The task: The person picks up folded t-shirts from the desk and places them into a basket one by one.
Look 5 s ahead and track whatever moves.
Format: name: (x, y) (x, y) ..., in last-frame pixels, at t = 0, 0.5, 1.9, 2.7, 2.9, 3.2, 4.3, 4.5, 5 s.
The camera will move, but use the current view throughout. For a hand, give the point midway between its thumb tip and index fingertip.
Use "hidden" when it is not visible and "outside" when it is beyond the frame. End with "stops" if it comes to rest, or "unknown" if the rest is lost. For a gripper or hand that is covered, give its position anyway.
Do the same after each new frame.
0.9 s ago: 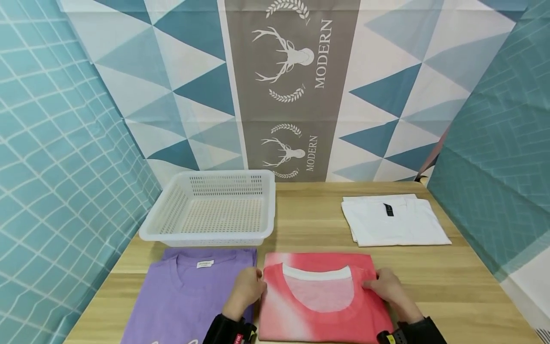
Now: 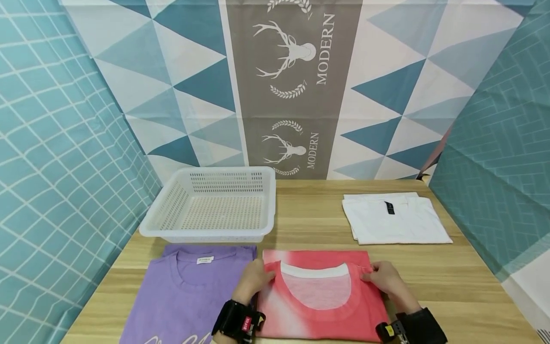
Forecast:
pink and white folded t-shirt: (321, 293) (320, 294) (321, 292) (322, 276) (320, 268) (317, 260) (278, 229) (266, 225) (239, 218)
left hand: (264, 275) (262, 275) (263, 276) (260, 264) (255, 258) (254, 251) (208, 219) (196, 215) (167, 208)
right hand: (363, 280) (356, 277) (365, 280) (369, 267) (369, 263) (366, 256) (329, 221) (316, 215) (290, 209)

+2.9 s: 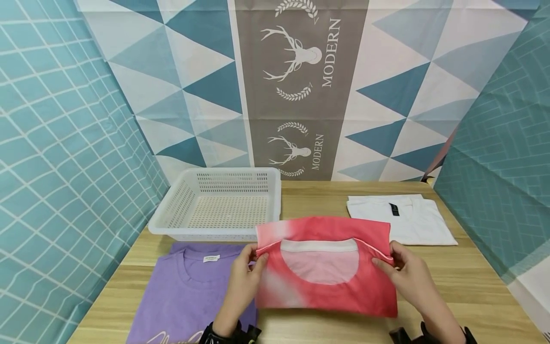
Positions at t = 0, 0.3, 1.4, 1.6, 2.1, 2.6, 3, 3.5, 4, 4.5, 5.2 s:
pink and white folded t-shirt: (326, 266) (322, 257) (285, 226) (273, 222) (247, 215) (227, 202) (216, 196) (209, 189) (213, 190) (214, 191) (215, 198)
left hand: (261, 255) (260, 248) (216, 216) (204, 213) (176, 205) (156, 193) (144, 185) (137, 179) (147, 179) (151, 180) (154, 192)
right hand: (373, 262) (371, 254) (334, 219) (322, 214) (296, 208) (279, 196) (268, 188) (260, 182) (261, 185) (259, 186) (257, 197)

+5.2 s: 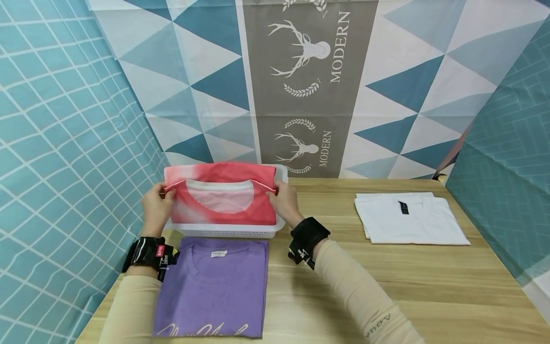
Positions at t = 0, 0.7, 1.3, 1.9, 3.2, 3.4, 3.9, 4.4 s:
pink and white folded t-shirt: (222, 195) (224, 202) (224, 203) (229, 205) (234, 207) stops
left hand: (163, 188) (171, 201) (179, 203) (187, 203) (189, 198) (191, 197) (194, 199) (175, 240)
right hand: (263, 194) (258, 205) (254, 209) (256, 203) (258, 202) (258, 202) (258, 206) (258, 250)

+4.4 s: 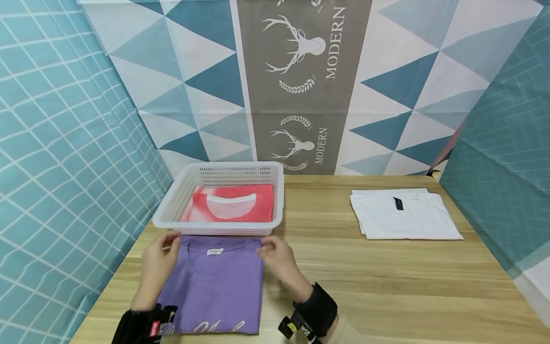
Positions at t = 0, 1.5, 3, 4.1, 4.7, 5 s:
purple folded t-shirt: (208, 285) (222, 286) (269, 287) (304, 288) stops
left hand: (170, 238) (164, 295) (210, 284) (247, 269) (254, 259) (257, 259)
right hand: (254, 248) (272, 292) (319, 279) (350, 267) (345, 262) (345, 261)

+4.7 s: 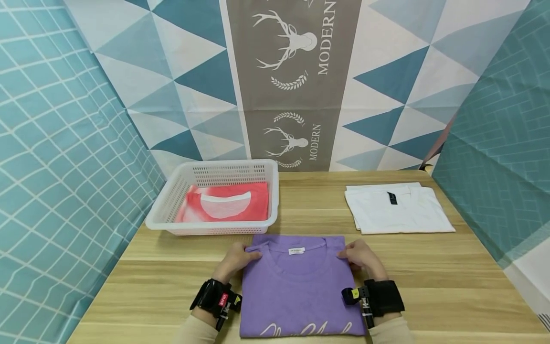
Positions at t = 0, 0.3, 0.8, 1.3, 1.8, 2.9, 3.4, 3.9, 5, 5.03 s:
purple folded t-shirt: (300, 286) (299, 286) (300, 285) (299, 285) (301, 284) (302, 277) (302, 269) (299, 259) (282, 243) (281, 242)
left hand: (249, 259) (252, 258) (251, 262) (257, 263) (255, 266) (254, 263) (250, 258) (245, 252) (223, 235) (222, 234)
right hand: (340, 259) (340, 258) (336, 262) (333, 254) (334, 255) (343, 253) (344, 250) (344, 244) (329, 226) (328, 226)

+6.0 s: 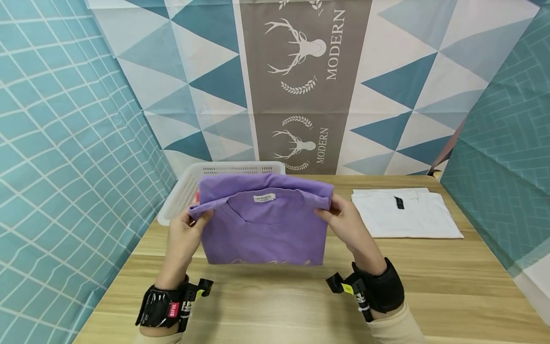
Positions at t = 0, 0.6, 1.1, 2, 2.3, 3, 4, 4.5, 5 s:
purple folded t-shirt: (264, 221) (242, 204) (225, 190) (216, 178) (214, 178) (219, 192) (230, 198) stops
left hand: (203, 207) (181, 194) (164, 177) (155, 165) (155, 167) (166, 188) (180, 201) (183, 214) (180, 214)
right hand: (313, 205) (291, 188) (275, 175) (262, 165) (257, 165) (256, 189) (257, 199) (253, 218) (255, 212)

